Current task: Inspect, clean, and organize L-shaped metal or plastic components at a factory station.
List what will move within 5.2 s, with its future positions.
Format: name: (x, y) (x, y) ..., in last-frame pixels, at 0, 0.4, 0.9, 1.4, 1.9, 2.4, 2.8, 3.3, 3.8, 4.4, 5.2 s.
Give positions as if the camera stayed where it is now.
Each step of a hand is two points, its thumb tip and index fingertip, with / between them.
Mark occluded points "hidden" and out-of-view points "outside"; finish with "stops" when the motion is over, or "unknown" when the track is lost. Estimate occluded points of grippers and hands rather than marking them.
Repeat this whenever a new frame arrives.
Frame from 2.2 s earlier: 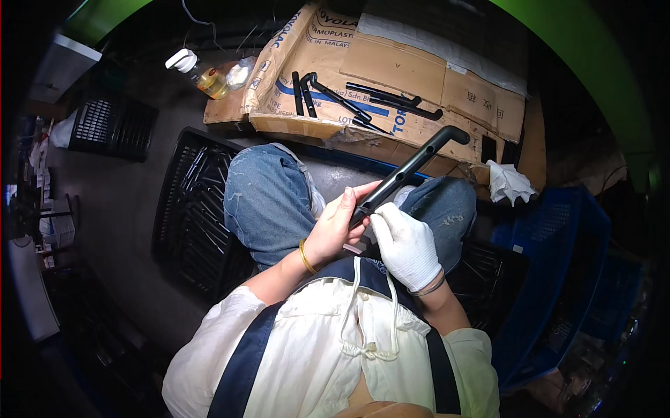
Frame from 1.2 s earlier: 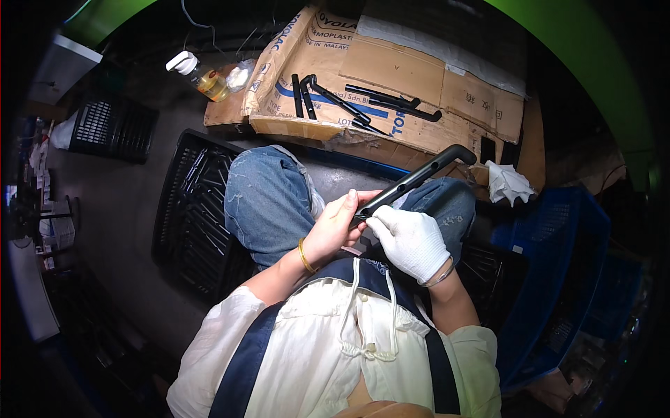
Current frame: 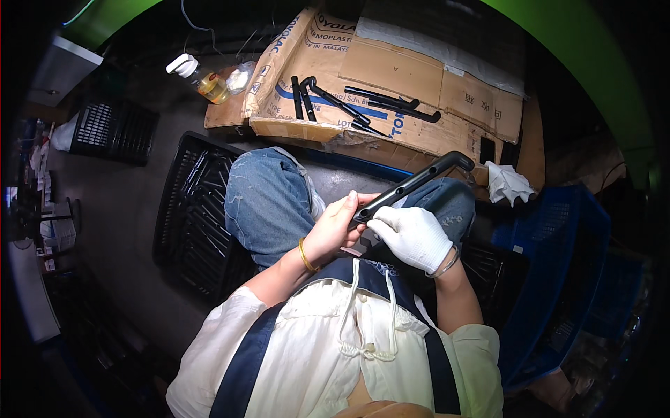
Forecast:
black L-shaped plastic handle: (409, 185) (409, 184) (391, 214) (329, 234) (330, 238) (317, 238) (359, 204) (339, 197) (338, 196) (345, 189) (338, 199)
small trimming knife: (374, 219) (370, 220) (467, 174) (427, 191) (379, 210) (405, 192) (373, 205) (351, 215) (351, 217) (359, 207) hidden
left hand: (356, 192)/(380, 199) (355, 191)/(379, 197) (358, 231)/(374, 231) (358, 195)/(368, 194) (362, 201)/(368, 200) (357, 197)/(359, 193) (350, 197)/(364, 207) (341, 216)/(338, 214) (345, 218)/(340, 214) (328, 209)/(339, 215) (304, 146)/(335, 151)
right hand: (377, 223)/(377, 223) (375, 224)/(377, 225) (453, 169)/(449, 166) (393, 201)/(386, 196) (380, 213)/(379, 207) (393, 194)/(398, 185) (357, 208)/(357, 191) (353, 222)/(353, 217) (353, 226)/(355, 224) (345, 206)/(348, 201) (348, 252)/(358, 251)

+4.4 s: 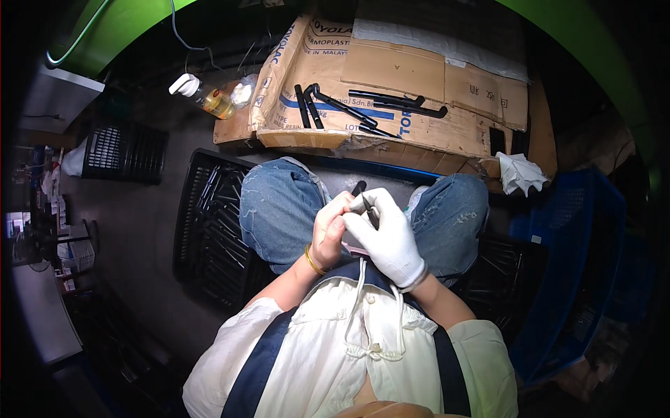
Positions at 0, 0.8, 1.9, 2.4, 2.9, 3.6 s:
black L-shaped plastic handle: (312, 108) (312, 108) (312, 108) (311, 105) (320, 99) (372, 131)
small trimming knife: (371, 212) hidden hidden hidden hidden (397, 172)
left hand: (340, 217)/(352, 221) (312, 155)/(343, 158) (343, 120)/(342, 113) (318, 110)/(312, 111) (327, 109)/(325, 112) (367, 195)/(370, 157)
right hand: (357, 212)/(359, 207) (364, 256)/(374, 255) (488, 285)/(482, 296) (484, 296)/(479, 300) (508, 280)/(508, 279) (387, 180)/(390, 169)

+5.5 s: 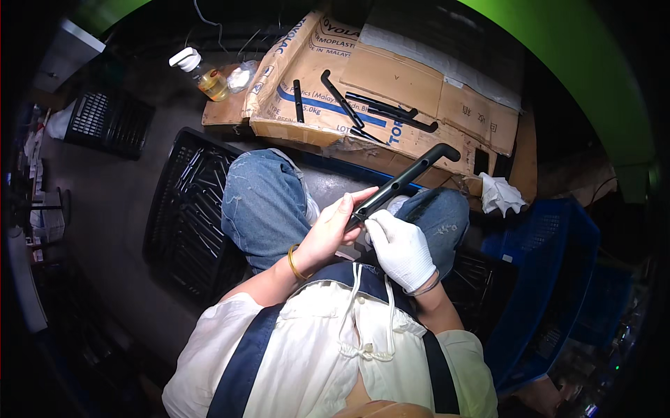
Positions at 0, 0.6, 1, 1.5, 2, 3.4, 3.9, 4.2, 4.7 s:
black L-shaped plastic handle: (399, 183) (405, 192) (403, 194) (396, 179) (394, 181) (392, 187) (381, 192) (380, 186) (376, 176)
small trimming knife: (365, 220) (364, 224) (366, 225) (394, 210) (402, 191) (408, 187) (395, 192) (394, 192) (371, 223)
left hand: (351, 194)/(374, 192) (355, 201)/(376, 200) (355, 200)/(377, 202) (358, 206)/(374, 201) (356, 212)/(377, 201) (370, 242)/(372, 221) (358, 212)/(371, 221) (357, 213)/(372, 211) (358, 218)/(363, 202)
right hand: (372, 224)/(371, 224) (371, 229)/(371, 229) (371, 229)/(372, 230) (369, 211)/(376, 209) (390, 186)/(378, 195) (394, 181)/(384, 185) (380, 189)/(376, 199) (385, 192)/(375, 197) (372, 229)/(375, 230)

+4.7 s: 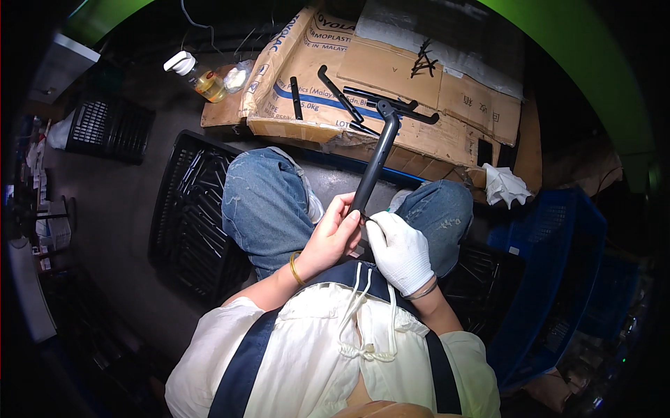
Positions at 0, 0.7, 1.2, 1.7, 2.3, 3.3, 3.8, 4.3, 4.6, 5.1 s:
black L-shaped plastic handle: (373, 171) (369, 175) (370, 176) (372, 220) (342, 208) (412, 183) (472, 198) (511, 182) (514, 180) (521, 181)
small trimming knife: (371, 219) (367, 221) (368, 221) (382, 206) (400, 187) hidden hidden hidden hidden hidden
white cloth: (506, 185) (506, 185) (506, 185) (506, 185) (506, 185) (502, 180) (515, 169) (539, 167) (542, 159) (537, 153)
left hand: (358, 214)/(363, 198) (360, 219)/(363, 203) (360, 218)/(361, 204) (337, 228)/(355, 251) (361, 216)/(359, 196) (403, 200)/(407, 179) (470, 202)/(480, 180) (501, 196)/(511, 175) (508, 193)/(515, 171) (514, 195)/(525, 171)
right hand: (372, 225)/(375, 226) (366, 229)/(373, 230) (367, 229)/(373, 231) (443, 167)/(420, 161) (392, 186)/(372, 189) (500, 181)/(517, 177) (493, 181)/(504, 176) (535, 160)/(533, 165) (546, 155)/(544, 156) (548, 155)/(542, 153)

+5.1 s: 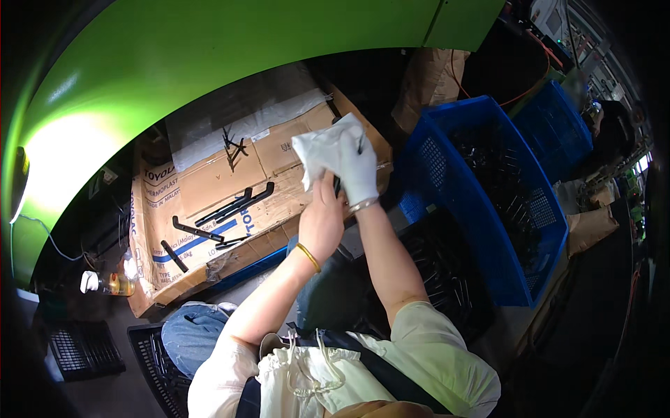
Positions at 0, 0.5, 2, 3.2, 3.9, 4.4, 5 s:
black L-shaped plastic handle: (335, 183) (326, 198) (229, 209) (240, 316) (234, 332) (240, 331) (246, 331)
white cloth: (325, 150) (315, 165) (372, 144) (304, 176) stops
left hand: (341, 198)/(329, 173) (333, 207)/(320, 188) (191, 177)/(209, 172) (225, 281)/(242, 268) (227, 310)/(239, 297) (237, 314)/(243, 301) (244, 314)/(247, 306)
right hand: (344, 135)/(345, 136) (323, 166)/(332, 152) (365, 171)/(367, 154) (284, 233)/(279, 225) (251, 300)/(247, 300) (241, 315)/(240, 309) (251, 316)/(248, 310)

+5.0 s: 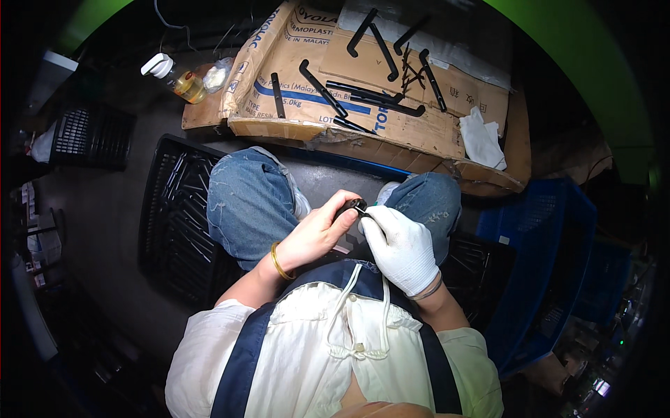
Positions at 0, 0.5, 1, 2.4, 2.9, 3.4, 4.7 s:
black L-shaped plastic handle: (339, 230) (338, 230) (312, 209) (274, 190) (291, 186) (268, 206) hidden
small trimming knife: (366, 214) (367, 216) (369, 190) (294, 218) (310, 202) hidden hidden
left hand: (356, 214)/(357, 206) (359, 215)/(358, 203) (328, 187)/(334, 181) (292, 219)/(286, 213) (280, 217)/(293, 214) (222, 139)/(250, 136) (360, 196)/(366, 201)
right hand: (370, 224)/(370, 215) (369, 223)/(372, 222) (346, 200)/(357, 176) (303, 229)/(304, 227) (290, 206)/(296, 203) (299, 255)/(308, 245) (423, 309)/(418, 315)

